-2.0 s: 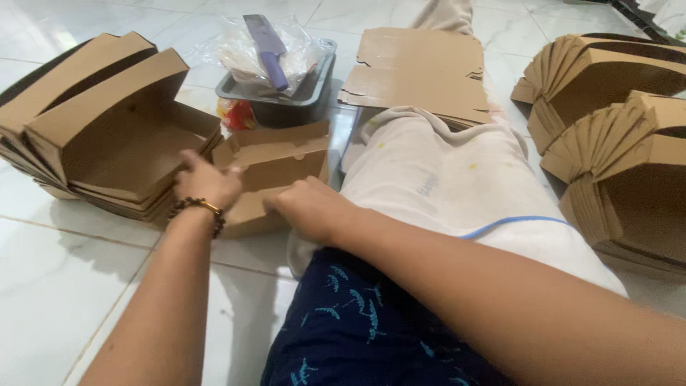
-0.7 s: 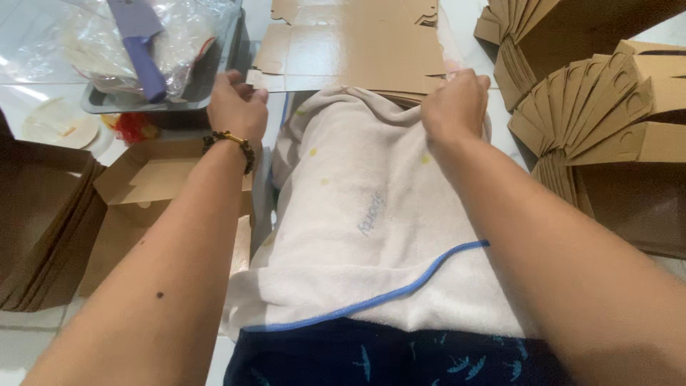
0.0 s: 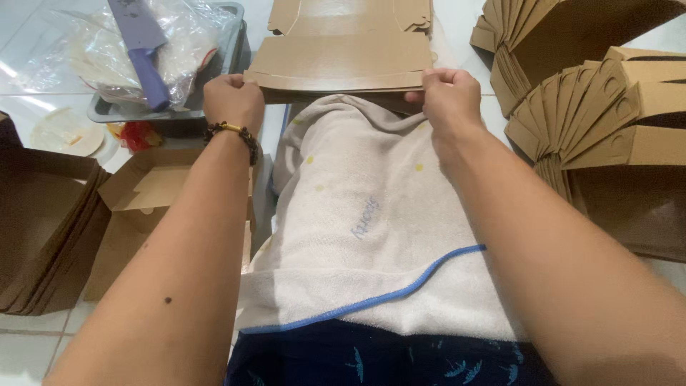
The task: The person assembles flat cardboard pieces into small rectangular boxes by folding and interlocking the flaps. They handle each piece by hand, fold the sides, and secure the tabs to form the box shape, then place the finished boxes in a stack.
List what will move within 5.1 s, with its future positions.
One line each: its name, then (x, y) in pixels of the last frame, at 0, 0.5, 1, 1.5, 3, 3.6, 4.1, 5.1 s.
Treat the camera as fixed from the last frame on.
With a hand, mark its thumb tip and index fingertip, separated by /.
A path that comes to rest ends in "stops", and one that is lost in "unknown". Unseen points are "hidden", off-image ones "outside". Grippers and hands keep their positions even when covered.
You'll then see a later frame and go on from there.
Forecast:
bunch of flat cardboard box blanks: (345, 41) (364, 44) (376, 71) (400, 130) (401, 140) (400, 153) (395, 154) (387, 149)
left hand: (251, 81)/(249, 81) (267, 77)/(272, 80) (297, 113)/(296, 108) (330, 174)/(317, 167) (329, 211)/(330, 183) (326, 215)/(325, 192) (331, 207)/(335, 206) (334, 160)/(319, 159)
right hand: (428, 76)/(427, 77) (457, 83)/(454, 75) (466, 129)/(459, 127) (488, 187)/(486, 186) (481, 220)/(464, 185) (475, 225)/(478, 202) (450, 230)/(457, 203) (459, 156)/(458, 157)

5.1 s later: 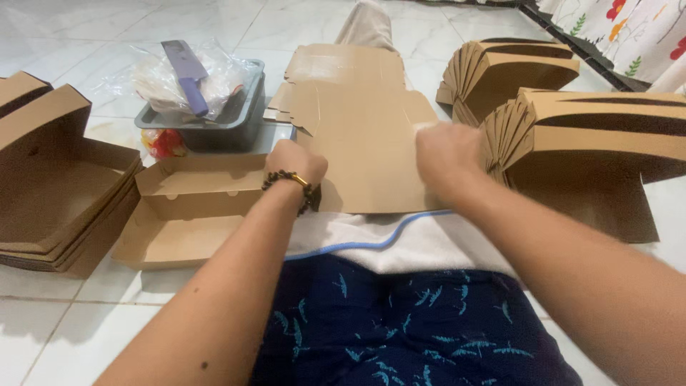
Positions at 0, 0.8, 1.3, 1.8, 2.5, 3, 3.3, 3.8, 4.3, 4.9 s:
bunch of flat cardboard box blanks: (364, 145) (378, 142) (370, 138) (377, 126) (349, 110) (355, 138) (356, 135) (368, 144) (362, 146) (369, 140)
left hand: (315, 158)/(302, 157) (351, 173)/(337, 152) (343, 124)/(320, 134) (334, 144)/(336, 141) (357, 147)/(346, 121) (238, 136)/(234, 132) (273, 162)/(280, 159) (306, 170)/(308, 170) (295, 173)/(302, 164) (298, 171)/(297, 157)
right hand: (432, 152)/(432, 153) (422, 181)/(423, 178) (444, 169)/(447, 152) (350, 190)/(350, 160) (397, 172)/(369, 138) (390, 183)/(375, 148) (364, 171)/(348, 148) (400, 177)/(387, 169) (382, 172)/(382, 158) (381, 177)/(402, 151)

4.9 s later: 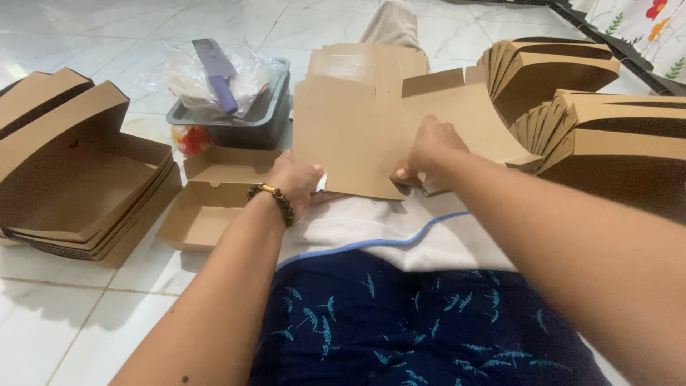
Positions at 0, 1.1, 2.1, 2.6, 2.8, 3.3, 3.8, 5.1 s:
bunch of flat cardboard box blanks: (391, 137) (399, 153) (413, 148) (419, 154) (415, 154) (418, 158) (421, 158) (390, 150)
left hand: (320, 167)/(318, 152) (314, 186)/(317, 187) (346, 170)/(342, 181) (321, 167)/(322, 155) (297, 168)/(293, 160) (313, 165)/(307, 168) (309, 159)/(307, 164) (344, 151)/(342, 148)
right hand: (402, 175)/(424, 150) (358, 166)/(365, 171) (387, 188)/(382, 175) (379, 185)/(386, 183) (378, 184)/(385, 182) (376, 186)/(384, 184) (368, 188)/(376, 186) (471, 147)/(479, 129)

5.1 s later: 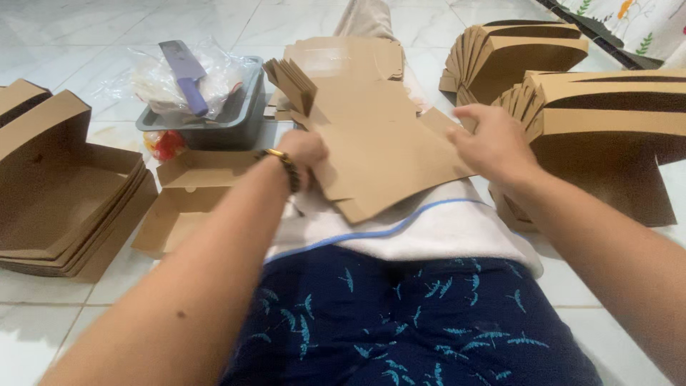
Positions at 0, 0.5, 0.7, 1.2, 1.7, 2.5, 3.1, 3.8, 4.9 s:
bunch of flat cardboard box blanks: (370, 145) (370, 139) (381, 126) (348, 122) (350, 130) (348, 137) (349, 139) (353, 140) (357, 135)
left hand: (325, 148)/(324, 145) (332, 137)/(302, 117) (382, 183)/(366, 125) (355, 171)/(374, 145) (278, 183)/(310, 155) (333, 206)/(316, 197) (330, 179)/(327, 176) (357, 173)/(352, 175) (361, 171)/(367, 152)
right hand: (448, 137)/(456, 118) (458, 158)/(456, 161) (459, 152)/(454, 151) (435, 149)/(431, 111) (389, 173)/(398, 164) (355, 186)/(364, 175) (352, 175)/(358, 163) (365, 159)/(374, 156) (409, 214)/(405, 173)

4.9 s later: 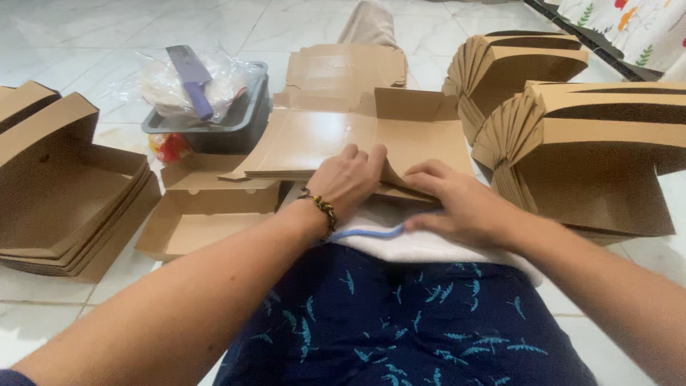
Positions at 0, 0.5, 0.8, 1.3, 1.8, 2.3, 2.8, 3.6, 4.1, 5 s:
bunch of flat cardboard box blanks: (359, 142) (358, 143) (350, 144) (354, 140) (352, 141) (395, 134) (379, 138) (388, 147) (390, 142) (389, 136)
left hand: (362, 177)/(369, 158) (368, 187)/(366, 138) (399, 180)/(405, 157) (395, 194)/(399, 171) (404, 184)/(406, 168) (381, 162)/(396, 127) (372, 178)/(351, 169) (359, 215)/(353, 204) (350, 195)/(351, 195) (358, 163)/(319, 142)
right hand: (411, 220)/(406, 180) (413, 175)/(420, 170) (413, 161)/(419, 169) (448, 164)/(445, 162) (455, 171)/(455, 182) (464, 192)/(457, 170) (461, 180)/(441, 161) (462, 198)/(448, 180) (461, 197)/(453, 184) (429, 166)/(443, 169)

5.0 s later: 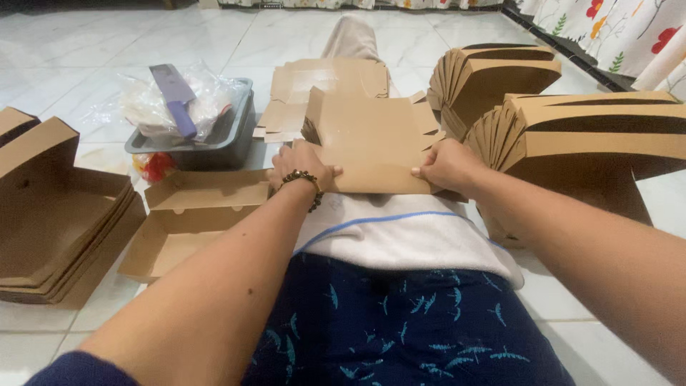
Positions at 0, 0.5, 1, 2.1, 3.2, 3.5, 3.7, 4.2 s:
bunch of flat cardboard box blanks: (373, 145) (354, 164) (299, 185) (299, 227) (340, 222) (347, 213) (347, 198) (390, 127)
left hand: (343, 173)/(303, 152) (277, 154)/(272, 155) (208, 201)/(215, 181) (208, 116)/(231, 135) (376, 208)/(317, 169) (374, 204)/(321, 170) (380, 179)/(329, 136) (383, 183)/(370, 128)
right hand: (414, 173)/(427, 176) (280, 192)/(296, 183) (287, 193)/(289, 161) (258, 214)/(282, 170) (378, 190)/(390, 165) (375, 178)/(378, 178) (389, 175)/(380, 170) (410, 151)/(416, 134)

